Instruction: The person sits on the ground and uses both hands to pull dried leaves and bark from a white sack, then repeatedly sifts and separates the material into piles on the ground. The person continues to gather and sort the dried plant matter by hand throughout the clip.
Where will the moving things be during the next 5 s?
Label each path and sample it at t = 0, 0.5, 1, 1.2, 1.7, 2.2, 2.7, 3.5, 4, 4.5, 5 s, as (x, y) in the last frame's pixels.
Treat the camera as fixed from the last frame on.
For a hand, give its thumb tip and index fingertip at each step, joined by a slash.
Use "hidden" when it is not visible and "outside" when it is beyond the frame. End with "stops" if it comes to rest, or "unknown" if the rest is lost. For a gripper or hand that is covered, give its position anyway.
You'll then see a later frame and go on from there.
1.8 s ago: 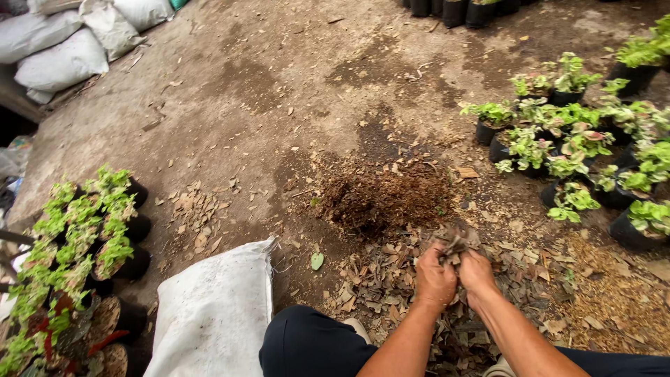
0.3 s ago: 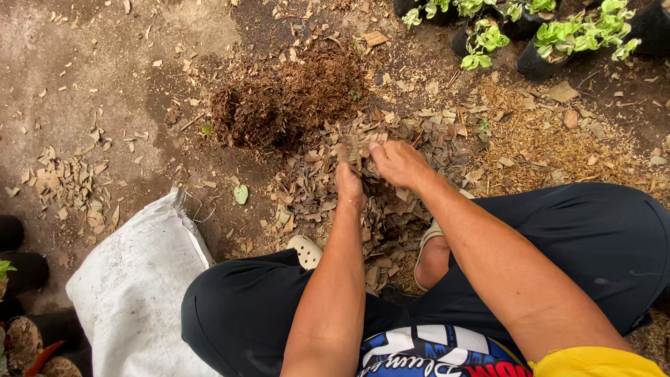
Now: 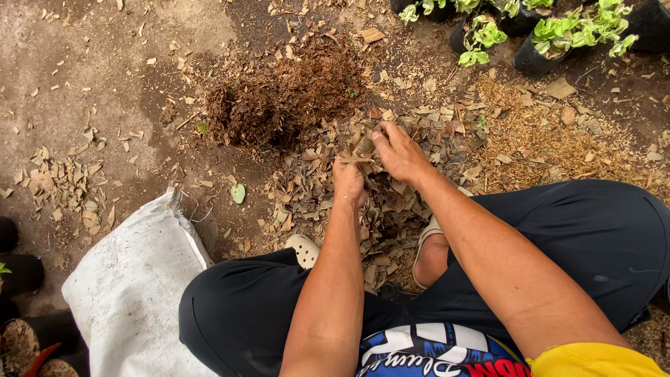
dried leaves and bark pieces: (363, 153) (364, 160) (364, 159) (363, 161) (362, 144) (360, 145) (379, 179) (376, 149) (374, 143) (369, 145) (369, 152)
left hand: (358, 154)/(359, 152) (363, 158)/(362, 159) (363, 158)/(364, 158) (362, 161)/(359, 159) (369, 169)/(362, 145) (361, 155)/(365, 152) (361, 154)/(355, 142) (376, 151)/(377, 151) (372, 144)/(371, 145) (366, 142)/(370, 143) (363, 154)/(368, 150)
right hand: (377, 136)/(378, 132) (375, 149)/(376, 148) (374, 154)/(377, 155) (371, 143)/(376, 148) (356, 153)/(369, 135) (367, 145)/(373, 150) (378, 136)/(387, 152) (385, 136)/(384, 142) (384, 128)/(381, 130) (369, 144)/(374, 152) (370, 147)/(388, 139)

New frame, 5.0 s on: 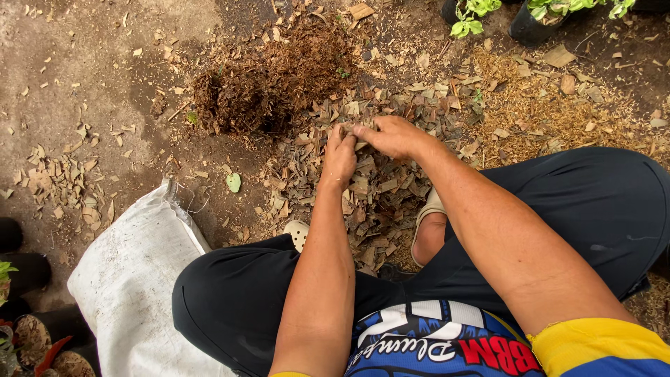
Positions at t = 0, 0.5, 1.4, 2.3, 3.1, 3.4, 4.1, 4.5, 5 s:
dried leaves and bark pieces: (356, 134) (359, 143) (368, 145) (365, 126) (370, 122) (372, 137) (379, 136) (374, 162) (364, 161)
left hand: (350, 136)/(355, 131) (356, 146)/(359, 142) (368, 151)/(354, 155) (364, 138)/(367, 124) (364, 141)/(364, 128) (365, 154)/(370, 139) (373, 159)/(371, 151) (355, 172)/(321, 193) (364, 185)/(353, 175)
right hand: (357, 128)/(375, 119) (364, 154)/(378, 150) (387, 162)/(382, 148) (372, 124)/(369, 113) (378, 126)/(373, 121) (385, 139)/(377, 131) (390, 124)/(386, 120) (399, 144)/(429, 135) (375, 154)/(386, 139)

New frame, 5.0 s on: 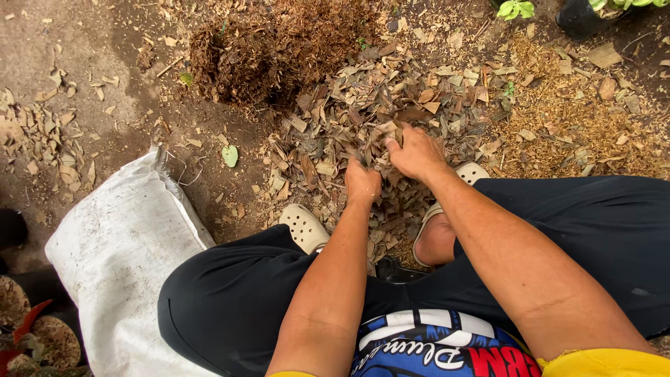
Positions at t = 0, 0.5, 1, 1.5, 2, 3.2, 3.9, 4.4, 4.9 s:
dried leaves and bark pieces: (375, 147) (379, 125) (386, 131) (389, 128) (388, 118) (378, 125) (375, 124) (373, 133) (371, 149)
left hand: (371, 172)/(360, 159) (380, 127)/(356, 134) (377, 130)/(374, 138) (386, 129)/(377, 140) (371, 145)/(370, 124) (384, 139)/(384, 132) (373, 130)/(375, 130) (364, 142)/(360, 136) (311, 129)/(283, 148)
right hand: (389, 142)/(403, 124) (387, 138)/(386, 135) (380, 125)/(388, 119) (391, 123)/(395, 116) (399, 112)/(388, 114) (380, 125)/(387, 134) (385, 114)/(383, 120) (391, 121)/(397, 129) (409, 120)/(432, 103)

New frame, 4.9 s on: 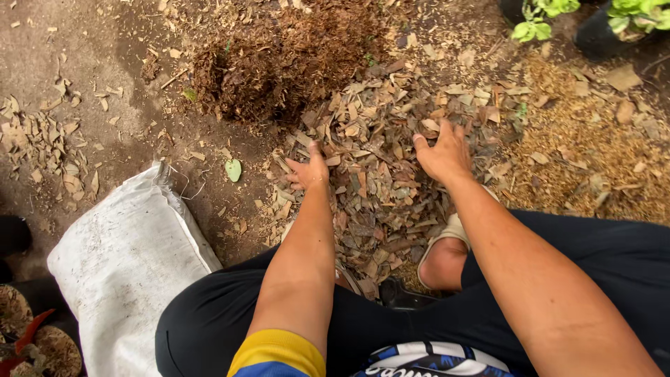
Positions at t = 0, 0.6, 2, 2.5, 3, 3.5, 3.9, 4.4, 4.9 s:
dried leaves and bark pieces: (377, 162) (399, 142) (391, 152) stops
loose reddish-brown mulch pile: (327, 44) (327, 44) (298, 5) (293, 35) stops
left hand: (312, 143)/(283, 161) (405, 188)/(395, 178) (309, 37)/(320, 12) (330, 139)/(340, 106) (342, 156)/(343, 126) (330, 144)/(331, 111) (298, 141)/(293, 131) (255, 119)/(270, 113) (243, 113)/(256, 108)
right hand: (418, 138)/(443, 118) (387, 145)/(400, 109) (400, 170)/(403, 138) (397, 174)/(404, 138) (400, 174)/(403, 141) (400, 176)/(405, 145) (405, 179)/(411, 156) (414, 177)/(410, 154) (413, 180)/(414, 162)

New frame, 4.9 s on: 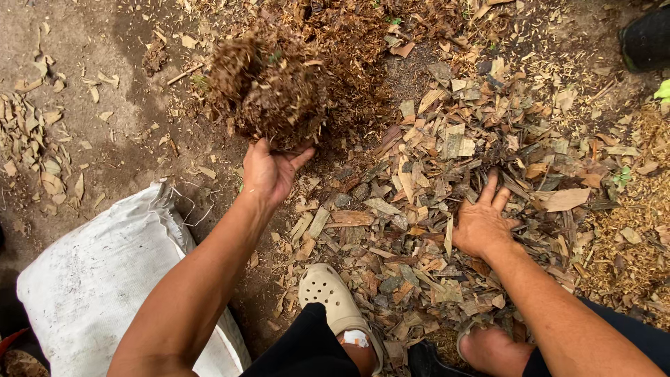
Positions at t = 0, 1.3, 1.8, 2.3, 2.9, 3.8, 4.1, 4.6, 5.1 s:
dried leaves and bark pieces: (440, 194) (440, 194) (440, 194) (440, 194) (440, 194) (440, 194) (440, 194) (460, 218) (429, 198)
dark brown compost clump: (270, 90) (206, 41) stops
loose reddish-brown mulch pile: (345, 58) (347, 64) (324, 11) (324, 24) (324, 24) (286, 37) (304, 54) (304, 42) (304, 42)
left hand: (268, 137)/(285, 130) (356, 169)/(372, 140) (344, 50)/(352, 28) (453, 44)/(467, 1) (362, 129)/(377, 96) (312, 114)/(295, 68) (317, 103)/(308, 69) (410, 244)/(434, 221) (383, 144)/(408, 116)
right hand: (459, 234)/(461, 207) (464, 235)/(464, 211) (453, 231)/(457, 179) (447, 233)/(453, 203) (451, 228)/(455, 207) (449, 232)/(470, 218) (455, 233)/(474, 227) (454, 156)/(485, 112) (423, 214)/(430, 174)

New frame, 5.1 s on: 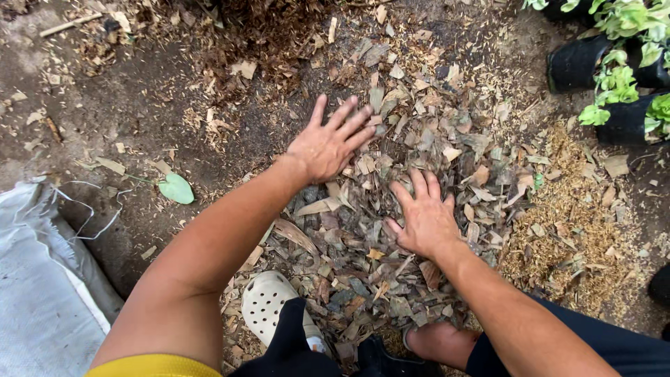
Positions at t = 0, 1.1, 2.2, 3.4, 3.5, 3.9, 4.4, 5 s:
dried leaves and bark pieces: (387, 204) (384, 214) (397, 214) (443, 186) (435, 180) (419, 181) (427, 179) (437, 191)
left hand: (348, 149)/(375, 121) (358, 181)/(325, 151) (398, 214)/(391, 209) (456, 220)/(469, 219) (449, 219)/(466, 219) (429, 193)/(424, 178) (414, 202)/(403, 201) (459, 220)/(446, 225)
right hand: (389, 224)/(395, 182) (412, 263)/(398, 223) (436, 244)/(444, 199) (469, 200)/(448, 199) (445, 193)/(429, 191) (477, 197)/(469, 179) (496, 236)/(497, 213) (471, 207)/(473, 181)

